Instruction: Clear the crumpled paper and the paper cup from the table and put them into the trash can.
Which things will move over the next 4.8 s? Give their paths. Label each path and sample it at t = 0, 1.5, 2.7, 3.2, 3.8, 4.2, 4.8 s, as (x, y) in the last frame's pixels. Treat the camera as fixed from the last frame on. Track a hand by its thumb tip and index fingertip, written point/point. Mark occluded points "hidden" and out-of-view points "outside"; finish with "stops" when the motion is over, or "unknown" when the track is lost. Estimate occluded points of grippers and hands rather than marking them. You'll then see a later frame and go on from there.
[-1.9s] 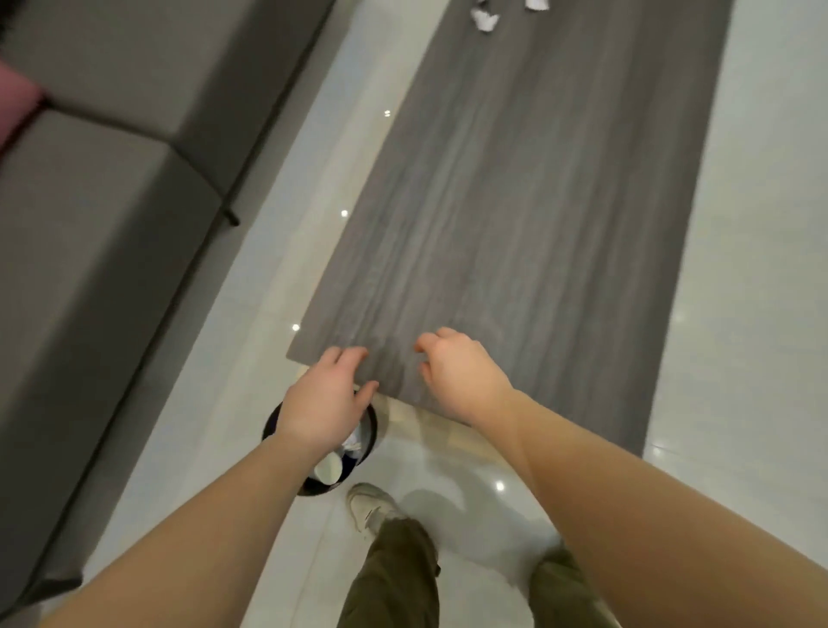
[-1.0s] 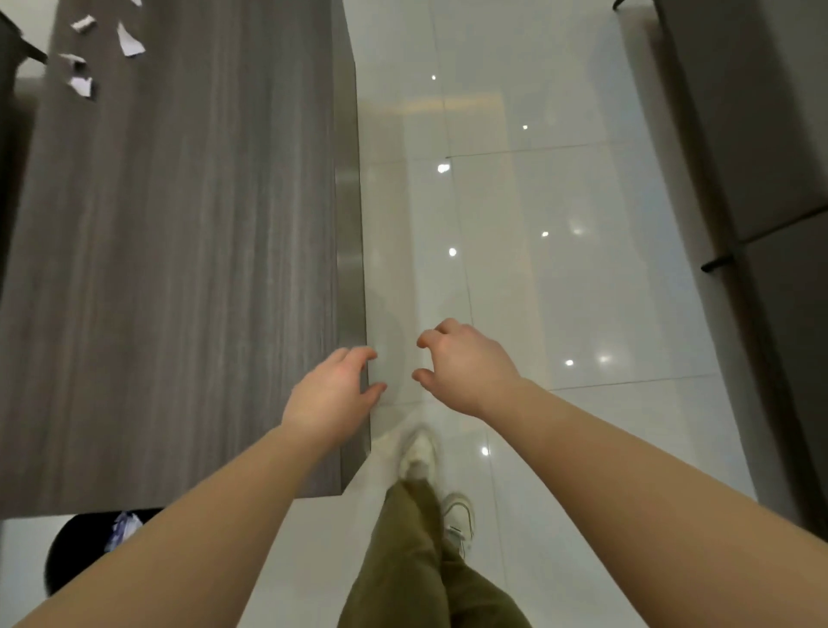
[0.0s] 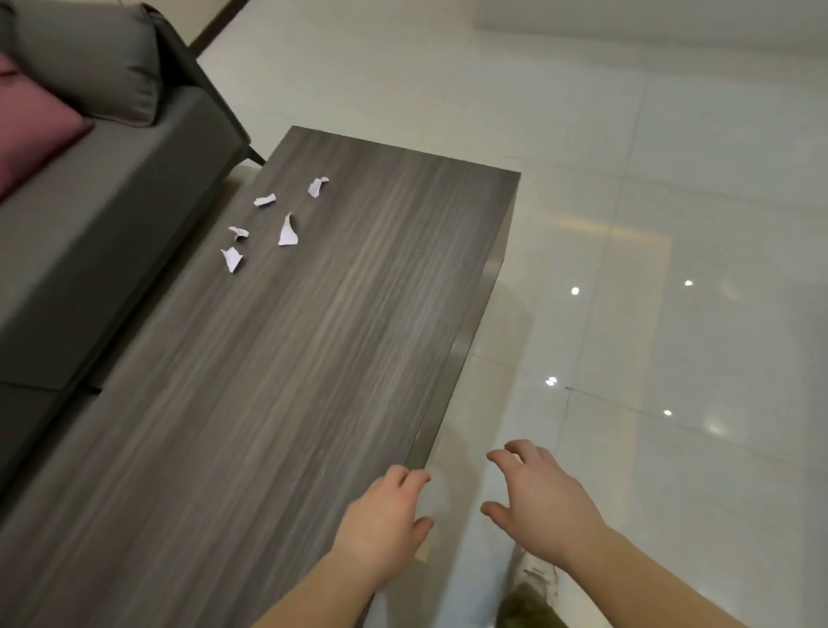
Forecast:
long curved white paper scrap: (287, 233) (287, 233) (288, 272) (271, 444) outside outside outside
small white paper scrap: (317, 186) (317, 186) (300, 228) (286, 378) outside outside outside
left hand: (433, 511)/(429, 468) (296, 222)/(266, 207) (270, 265)/(276, 261) (249, 444)/(250, 432) outside outside outside
right hand: (479, 496)/(484, 444) (311, 196)/(300, 169) (303, 213)/(296, 222) (283, 361)/(281, 374) outside outside outside

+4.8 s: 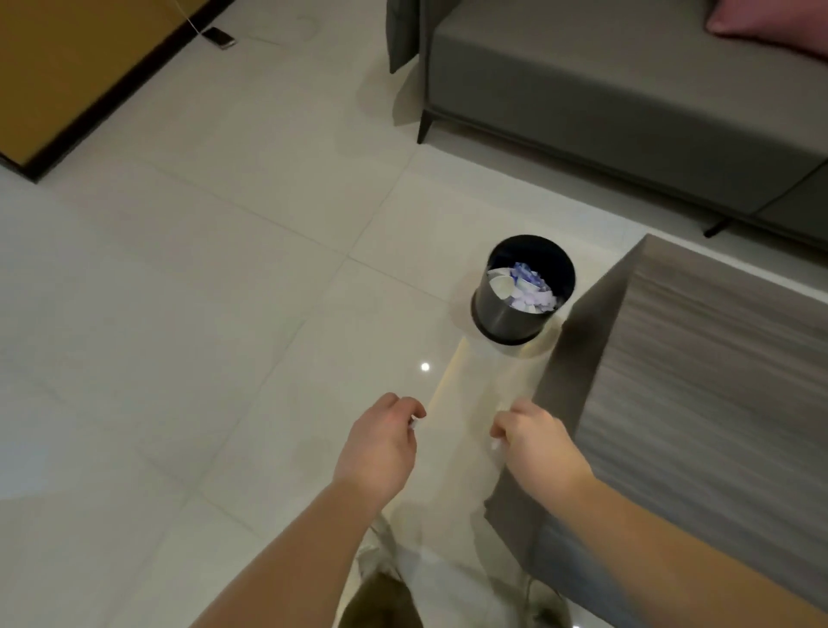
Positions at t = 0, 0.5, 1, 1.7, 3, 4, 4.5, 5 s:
long curved white paper scrap: (413, 421) (355, 325) (457, 251) hidden hidden hidden hidden hidden
small white paper scrap: (495, 443) (425, 355) (513, 294) hidden hidden hidden hidden hidden
left hand: (405, 418)/(422, 408) (350, 315)/(366, 316) (457, 247)/(469, 252) (546, 229)/(561, 223) (659, 434)/(673, 442) outside outside outside
right hand: (515, 433)/(493, 430) (420, 347)/(419, 347) (523, 289)/(512, 291) (560, 258)/(572, 254) (694, 584)/(691, 569) outside outside outside

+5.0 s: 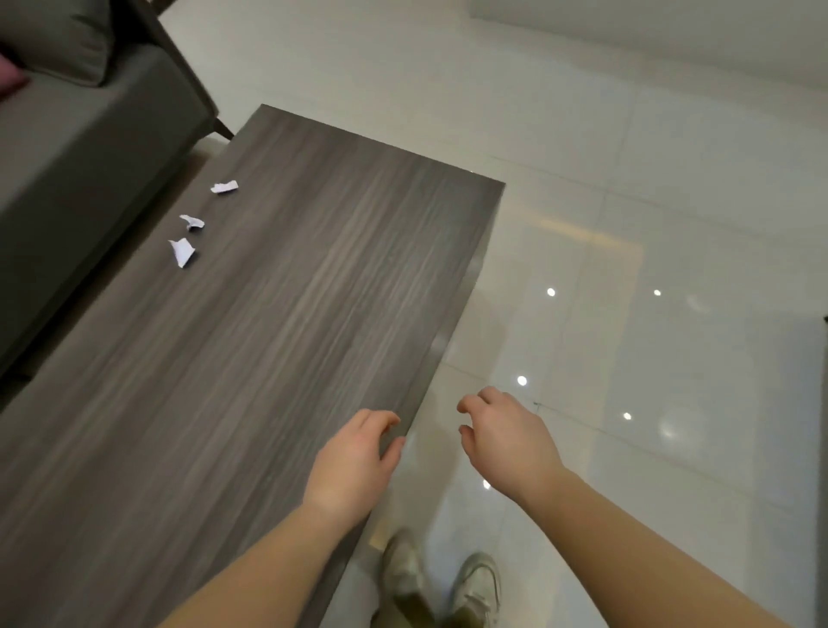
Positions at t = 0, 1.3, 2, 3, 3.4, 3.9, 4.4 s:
crumpled white paper scraps: (182, 251) (182, 251) hidden (164, 339) (119, 517) outside outside
folded white paper scrap: (224, 186) (224, 186) (218, 200) (193, 285) (147, 440) outside hidden
left hand: (401, 436)/(396, 420) (217, 238)/(156, 221) (177, 234)/(186, 234) (154, 338)/(158, 331) (108, 524)/(115, 515) outside outside
right hand: (464, 416)/(461, 405) (259, 223)/(234, 179) (225, 185)/(219, 193) (190, 262)/(193, 275) (142, 412)/(149, 427) outside outside

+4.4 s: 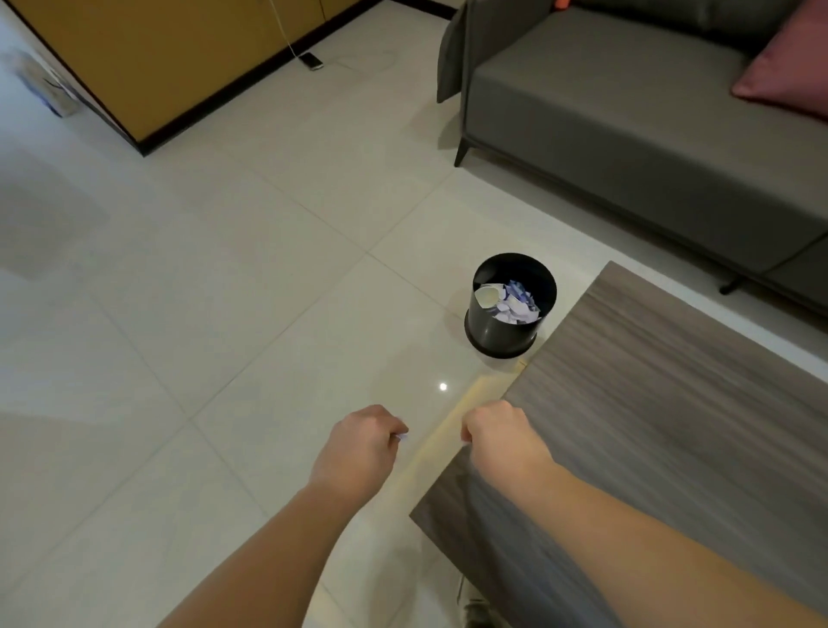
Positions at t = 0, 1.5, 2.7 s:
crumpled white paper scraps: (401, 436) (418, 187) (520, 263)
left hand: (391, 428)/(404, 431) (421, 182)/(429, 192) (523, 263)/(524, 270)
right hand: (496, 435)/(474, 436) (456, 224)/(447, 226) (515, 290)/(516, 290)

